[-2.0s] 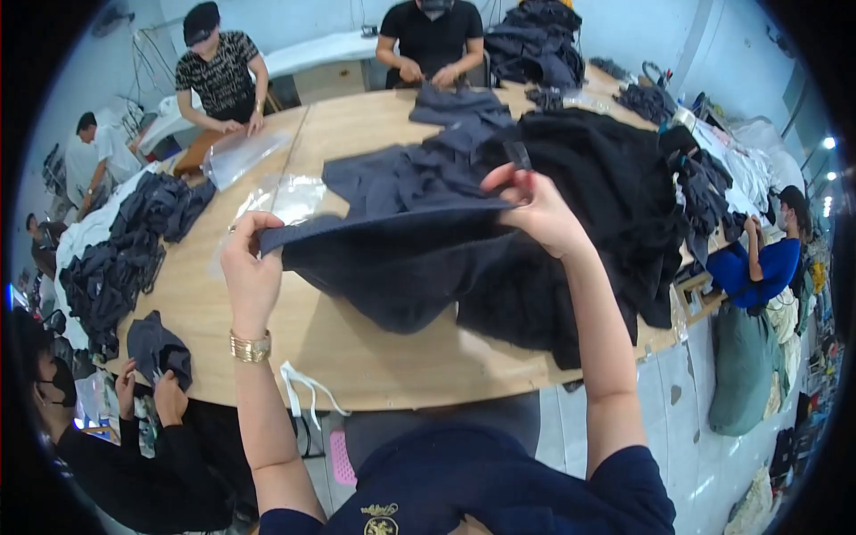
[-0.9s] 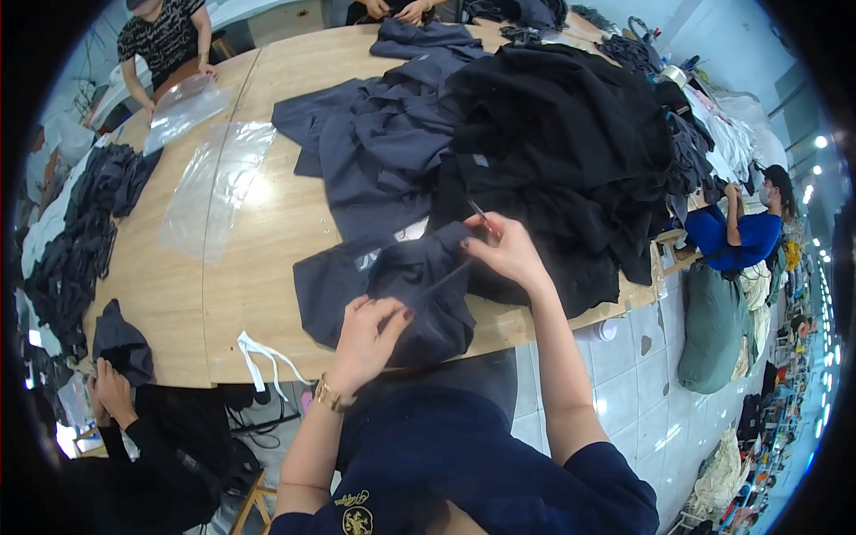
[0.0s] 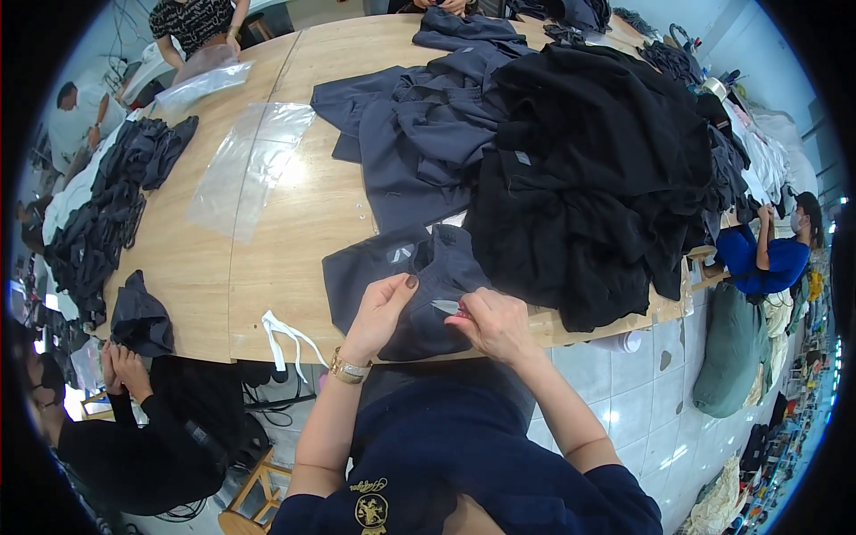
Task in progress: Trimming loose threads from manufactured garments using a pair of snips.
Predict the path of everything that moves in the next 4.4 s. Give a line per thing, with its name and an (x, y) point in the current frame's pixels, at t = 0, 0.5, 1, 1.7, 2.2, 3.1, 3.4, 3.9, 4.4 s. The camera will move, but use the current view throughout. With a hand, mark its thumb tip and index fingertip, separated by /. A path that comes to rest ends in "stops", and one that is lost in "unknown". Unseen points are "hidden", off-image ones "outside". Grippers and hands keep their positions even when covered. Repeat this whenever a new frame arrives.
dark gray shorts: (408, 292) (408, 290) (415, 291) (414, 287) (411, 288) (406, 291) (421, 294) (425, 291) (416, 281)
red-handled thread snips: (453, 310) (467, 308) (477, 286) (484, 319) (473, 316) (507, 287) (500, 276) (542, 265) (525, 262)
left hand: (414, 277)/(413, 302) (419, 283)/(418, 305) (420, 301)/(406, 313) (439, 289)/(445, 301) (436, 293)/(444, 294) (330, 267)/(321, 251) (422, 301)/(431, 282) (427, 347)/(426, 330) (452, 310)/(451, 297)
right hand: (446, 321)/(468, 309) (447, 313)/(457, 295) (456, 293)/(460, 295) (458, 314)/(457, 297) (466, 325)/(482, 320) (486, 295)/(499, 298) (465, 296)/(485, 292) (506, 280)/(525, 285) (505, 269)/(512, 282)

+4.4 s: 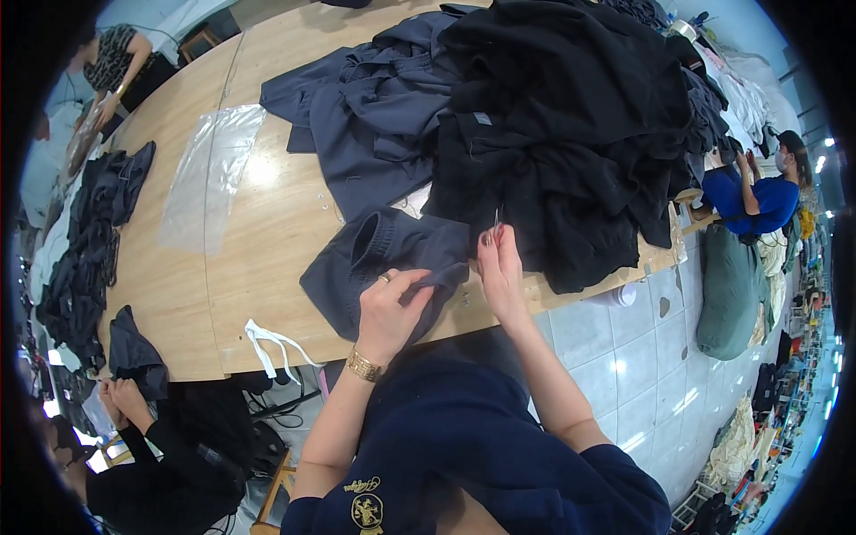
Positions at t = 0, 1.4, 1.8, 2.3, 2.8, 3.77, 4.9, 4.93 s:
dark gray shorts: (385, 265) (381, 263) (339, 255) (356, 276) (374, 283) (342, 274) (336, 272) (335, 272)
red-handled thread snips: (498, 227) (486, 247) (447, 196) (406, 354) (443, 271) (438, 283) (413, 279) (411, 279)
left hand: (428, 289)/(424, 275) (400, 290)/(399, 278) (281, 279)/(266, 271) (329, 328)/(332, 316) (375, 240)/(373, 233) (356, 278)/(373, 270) (360, 281)/(367, 267) (359, 281)/(366, 267)
right hand: (478, 238)/(487, 250) (473, 258)/(478, 271) (404, 223)/(425, 216) (416, 343)/(414, 340) (426, 275)/(445, 268) (418, 292)/(437, 284) (405, 294)/(423, 279) (406, 295)/(423, 280)

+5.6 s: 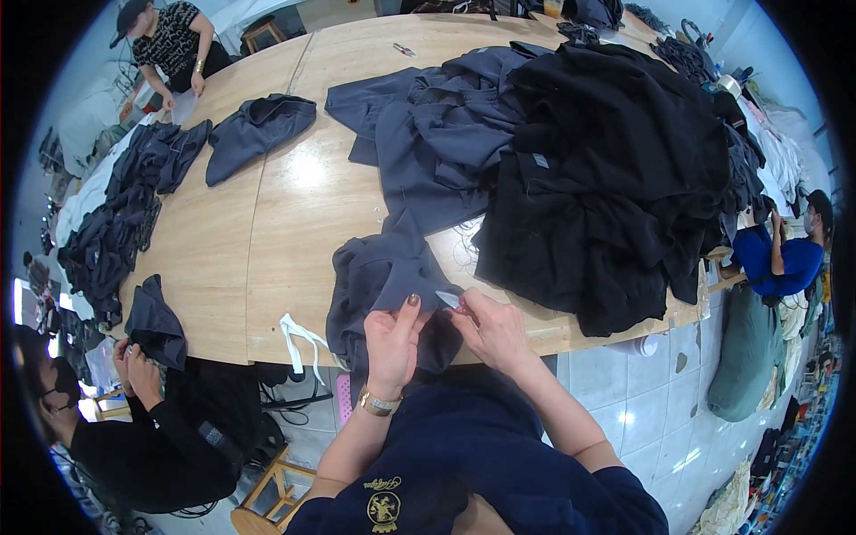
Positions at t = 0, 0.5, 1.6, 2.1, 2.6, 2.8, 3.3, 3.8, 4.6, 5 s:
dark gray shorts: (388, 284) (388, 284) (392, 284) (392, 283) (392, 285) (392, 284) (392, 283) (392, 284) (400, 286) (417, 300)
red-handled thread snips: (455, 302) (448, 307) (461, 310) (454, 309) (457, 307) (456, 307) (461, 298) (456, 306) (490, 269) (507, 253)
left hand: (413, 298)/(421, 286) (410, 297)/(418, 286) (409, 295)/(422, 289) (414, 300)/(422, 287) (413, 300)/(423, 287) (413, 301)/(421, 288) (414, 302)/(420, 287) (412, 302)/(419, 288) (424, 314)/(417, 292) (417, 280)/(420, 292)
right hand: (453, 315)/(468, 310) (451, 316)/(465, 310) (454, 320)/(473, 317) (453, 319)/(471, 315) (451, 317)/(474, 314) (454, 317)/(472, 314) (455, 309)/(472, 310) (450, 316)/(467, 312) (462, 299)/(477, 292) (476, 278)/(494, 277)

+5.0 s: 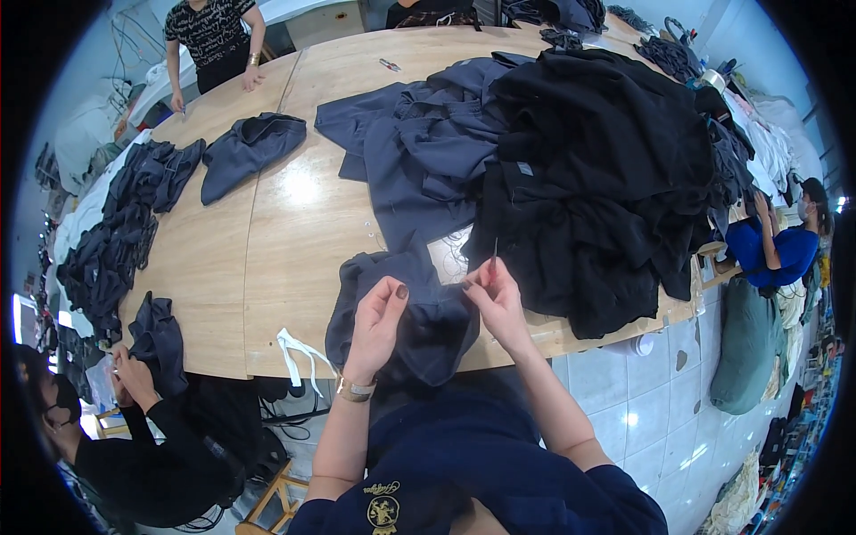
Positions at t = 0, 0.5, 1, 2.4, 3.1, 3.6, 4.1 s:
red-handled thread snips: (494, 261) (483, 294) (461, 296) (457, 330) (449, 305) (455, 305) (526, 294)
left hand: (406, 291)/(410, 303) (403, 283)/(402, 300) (400, 278)/(396, 293) (399, 277)/(398, 293) (409, 282)/(407, 297) (392, 274)/(400, 287) (391, 276)/(399, 290)
right hand: (465, 286)/(483, 285) (456, 289)/(482, 293) (459, 308)/(477, 302) (445, 338)/(459, 325) (442, 315)/(467, 305) (447, 311)/(470, 301) (512, 281)/(515, 286)

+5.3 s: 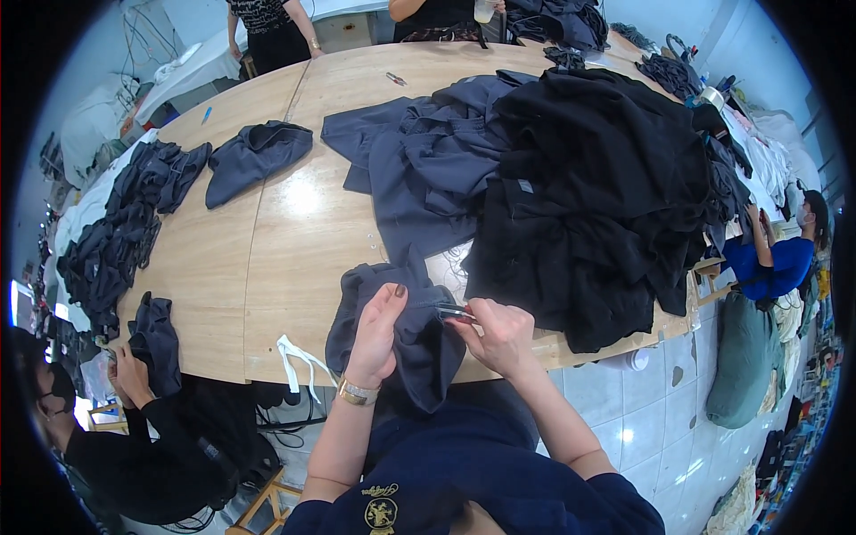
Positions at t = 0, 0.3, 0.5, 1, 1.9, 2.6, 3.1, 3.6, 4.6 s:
red-handled thread snips: (457, 313) (456, 313) (456, 313) (459, 314) (455, 313) (475, 295) (470, 307) (451, 313) (450, 321)
right hand: (454, 321)/(473, 317) (453, 320)/(471, 315) (451, 321)/(475, 318) (456, 321)/(477, 316) (454, 323)/(479, 315) (455, 312)/(464, 289) (452, 318)/(470, 309) (449, 324)/(469, 318) (447, 318)/(462, 312)

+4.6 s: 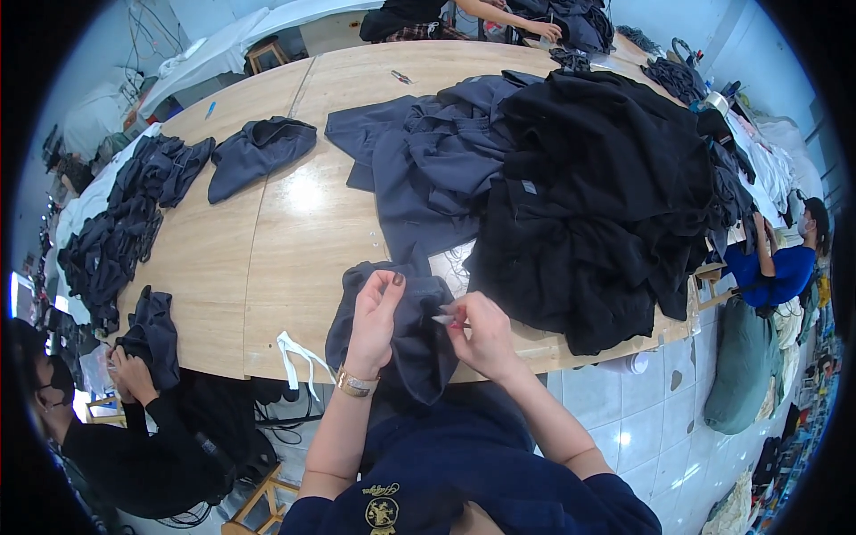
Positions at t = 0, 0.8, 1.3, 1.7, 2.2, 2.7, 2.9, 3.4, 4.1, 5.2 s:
dark gray shorts: (401, 326) (400, 327) (400, 330) (399, 327) (407, 319) (422, 319) (424, 319) (416, 311) (408, 313) (419, 280)
red-handled thread snips: (451, 321) (585, 293) (463, 306) (501, 286) (536, 298) (532, 309) (479, 316) (469, 336) (474, 317) (536, 344)
left hand: (399, 278)/(402, 283) (373, 276)/(387, 276) (387, 280)/(396, 284) (375, 266)/(379, 268) (373, 331)/(362, 335) (419, 342)/(410, 325) (418, 345)/(413, 333) (410, 344)/(404, 339) (421, 365)/(417, 358) (365, 316)/(364, 315)
right hand: (448, 319)/(463, 313) (540, 281)/(555, 294) (443, 302)/(463, 297) (465, 297)/(492, 294) (496, 314)/(513, 308) (508, 316)/(522, 310) (461, 328)/(472, 315) (442, 344)/(452, 333) (458, 318)/(470, 312) (520, 343)/(536, 341)

